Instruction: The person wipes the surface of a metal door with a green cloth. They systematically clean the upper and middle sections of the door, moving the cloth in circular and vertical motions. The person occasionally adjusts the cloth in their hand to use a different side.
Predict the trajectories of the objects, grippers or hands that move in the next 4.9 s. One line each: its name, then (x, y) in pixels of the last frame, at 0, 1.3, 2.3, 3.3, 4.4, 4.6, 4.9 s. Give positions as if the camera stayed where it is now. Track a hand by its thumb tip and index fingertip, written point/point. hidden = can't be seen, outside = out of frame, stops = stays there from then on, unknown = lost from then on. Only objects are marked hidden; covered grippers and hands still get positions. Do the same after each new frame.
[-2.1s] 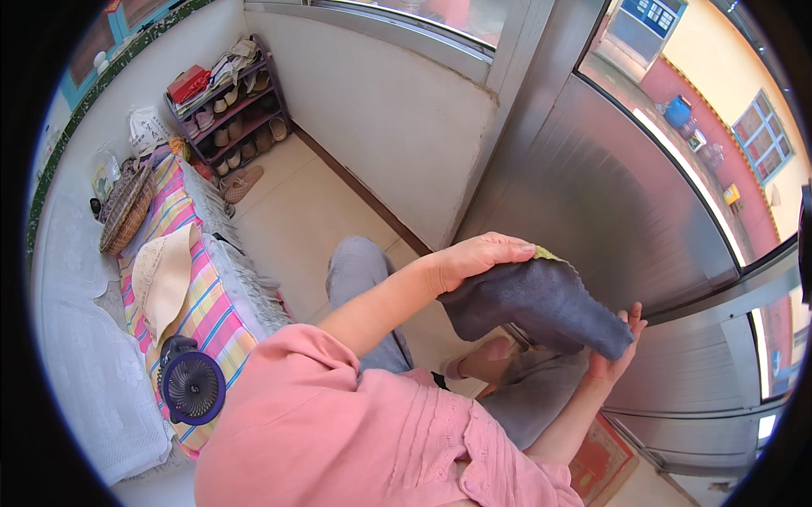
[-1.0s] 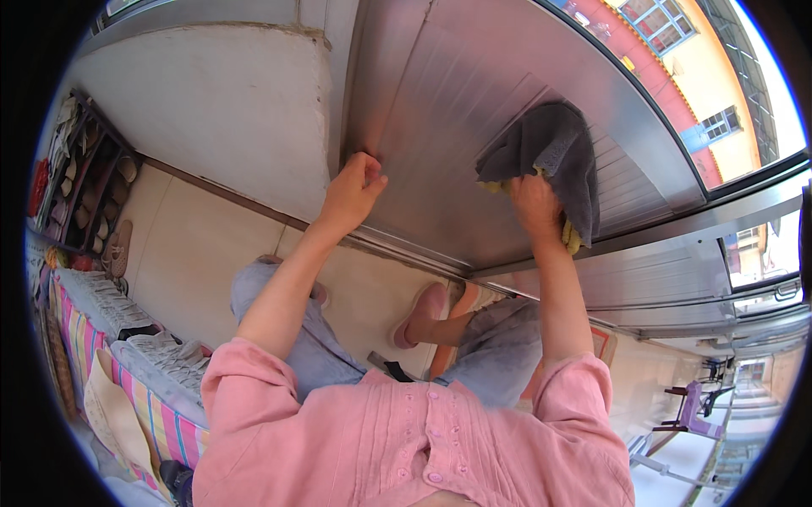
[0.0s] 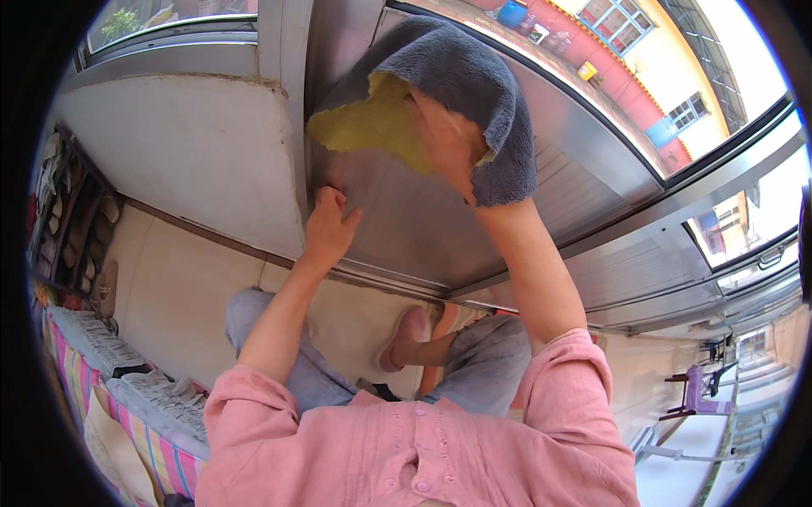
grey and green cleaning cloth: (438, 99) (566, 188) (418, 175) (516, 213) (545, 224) (582, 214) (567, 228)
left hand: (355, 212)/(339, 202) (355, 208)/(338, 200) (329, 193)/(334, 207) (358, 193)/(352, 192) (351, 187)/(349, 192) stops
right hand: (415, 107)/(415, 91) (545, 176)/(557, 158) (404, 173)/(396, 150) (514, 216)/(514, 202) (538, 236)/(554, 216) (583, 199)/(622, 191) (559, 217)/(593, 207)

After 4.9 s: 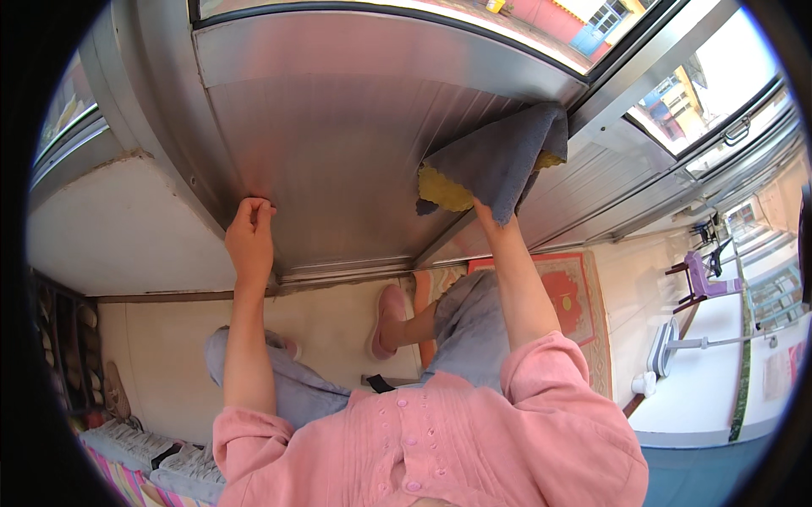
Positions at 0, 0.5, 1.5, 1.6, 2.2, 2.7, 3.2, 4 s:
grey and green cleaning cloth: (497, 160) (585, 117) (613, 103) (572, 137) (559, 148) (558, 133) (514, 187) (536, 147)
left hand: (265, 203)/(266, 207) (261, 203)/(263, 208) (260, 205)/(261, 209) (259, 206)/(260, 210) (259, 204)/(260, 208) (261, 202)/(262, 206) (371, 232)/(374, 226) (548, 129)/(560, 117)
right hand: (486, 150)/(519, 128) (579, 97)/(614, 89) (600, 68)/(643, 51) (555, 118)/(590, 95) (539, 130)/(576, 108) (556, 115)/(583, 97) (504, 188)/(514, 166) (549, 231)/(547, 222)

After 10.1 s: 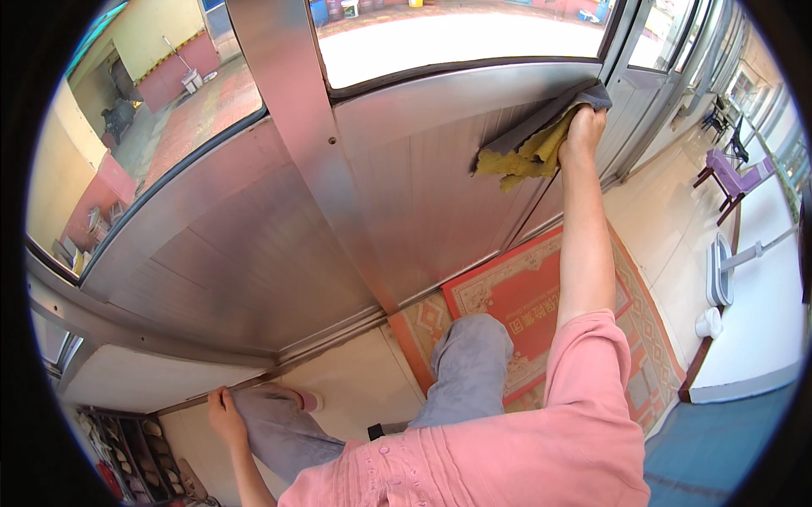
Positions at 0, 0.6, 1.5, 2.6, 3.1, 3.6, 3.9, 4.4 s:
grey and green cleaning cloth: (539, 137) (572, 114) (490, 200) (552, 136) (544, 142) (539, 145) (541, 144) (526, 148)
right hand: (584, 95)/(576, 87) (594, 74)/(587, 74) (518, 171)/(530, 167) (576, 107)/(574, 107) (562, 115)/(560, 110) (561, 119)/(561, 114) (562, 118)/(560, 114) (554, 120)/(552, 117)

